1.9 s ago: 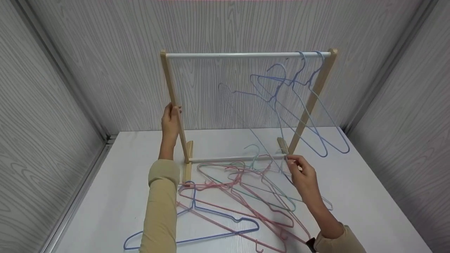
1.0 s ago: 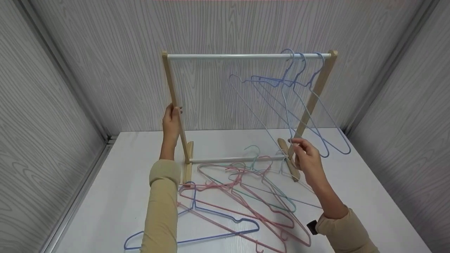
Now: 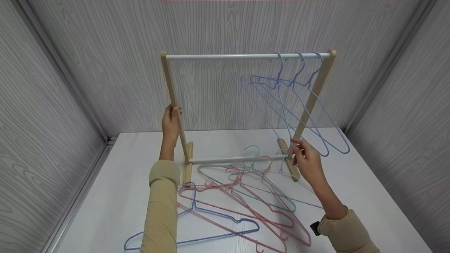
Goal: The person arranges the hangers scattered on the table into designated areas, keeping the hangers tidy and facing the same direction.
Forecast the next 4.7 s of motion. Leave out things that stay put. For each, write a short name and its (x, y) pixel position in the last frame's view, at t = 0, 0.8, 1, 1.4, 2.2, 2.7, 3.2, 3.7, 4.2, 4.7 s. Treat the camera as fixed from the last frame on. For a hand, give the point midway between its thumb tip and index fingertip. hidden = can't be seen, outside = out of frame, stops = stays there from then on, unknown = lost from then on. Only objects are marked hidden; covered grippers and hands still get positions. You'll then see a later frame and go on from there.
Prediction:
dark blue wire hanger: (193, 226) (193, 226) (193, 226) (193, 226) (193, 226) (193, 226) (193, 226) (193, 226) (195, 224) (209, 207)
right hand: (290, 140) (292, 141) (292, 141) (292, 141) (294, 140) (280, 150) (239, 196) (234, 222) (238, 222) (246, 211)

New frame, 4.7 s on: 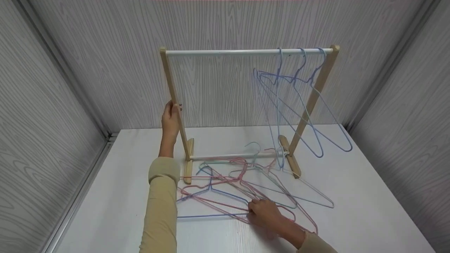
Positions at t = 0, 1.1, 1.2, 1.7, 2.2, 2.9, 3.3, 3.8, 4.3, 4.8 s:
dark blue wire hanger: (210, 203) (214, 200) (214, 200) (216, 195) (223, 185) (220, 195) (222, 195) (222, 197) (223, 197) (226, 193)
right hand: (247, 208) (249, 197) (247, 197) (249, 191) (252, 185) (252, 193) (257, 186) (259, 189) (260, 185) (263, 182)

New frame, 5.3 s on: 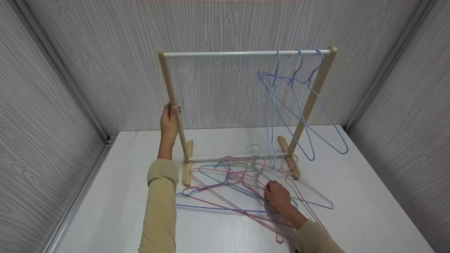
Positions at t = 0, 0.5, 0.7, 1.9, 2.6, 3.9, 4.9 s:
dark blue wire hanger: (225, 196) (224, 199) (225, 197) (224, 185) (230, 175) (253, 111) (256, 110)
right hand: (262, 185) (250, 194) (250, 191) (251, 184) (253, 180) (273, 134) (267, 125)

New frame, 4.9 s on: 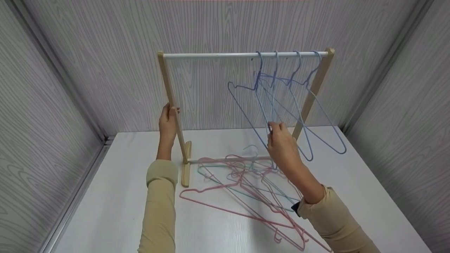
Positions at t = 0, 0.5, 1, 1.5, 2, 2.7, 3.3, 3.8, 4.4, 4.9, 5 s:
right hand: (266, 126) (261, 126) (260, 126) (257, 125) (258, 125) (262, 125) (334, 125) (332, 132) (325, 133) stops

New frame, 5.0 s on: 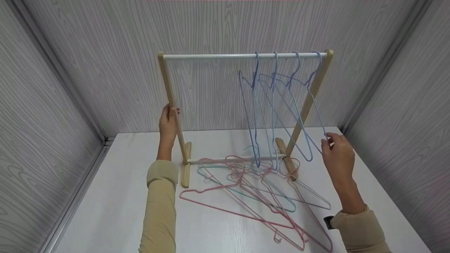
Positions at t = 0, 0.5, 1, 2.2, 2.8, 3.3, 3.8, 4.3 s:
right hand: (323, 134) (325, 130) (270, 181) (274, 199) (276, 192) (273, 196) (272, 198) (273, 200)

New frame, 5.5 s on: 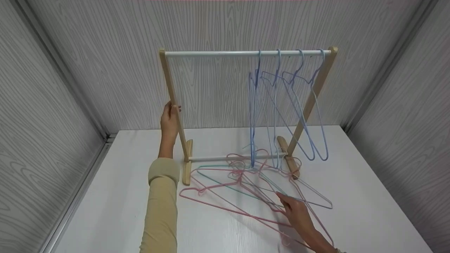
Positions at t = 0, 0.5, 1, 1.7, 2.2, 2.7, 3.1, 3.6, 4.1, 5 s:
pink wire hanger: (251, 199) (238, 198) (229, 198) (231, 182) (232, 159) (241, 119) (245, 111) (244, 115) stops
right hand: (275, 193) (256, 191) (244, 196) (243, 192) (235, 169) (243, 127) (245, 118) (241, 122) (241, 122) (244, 125)

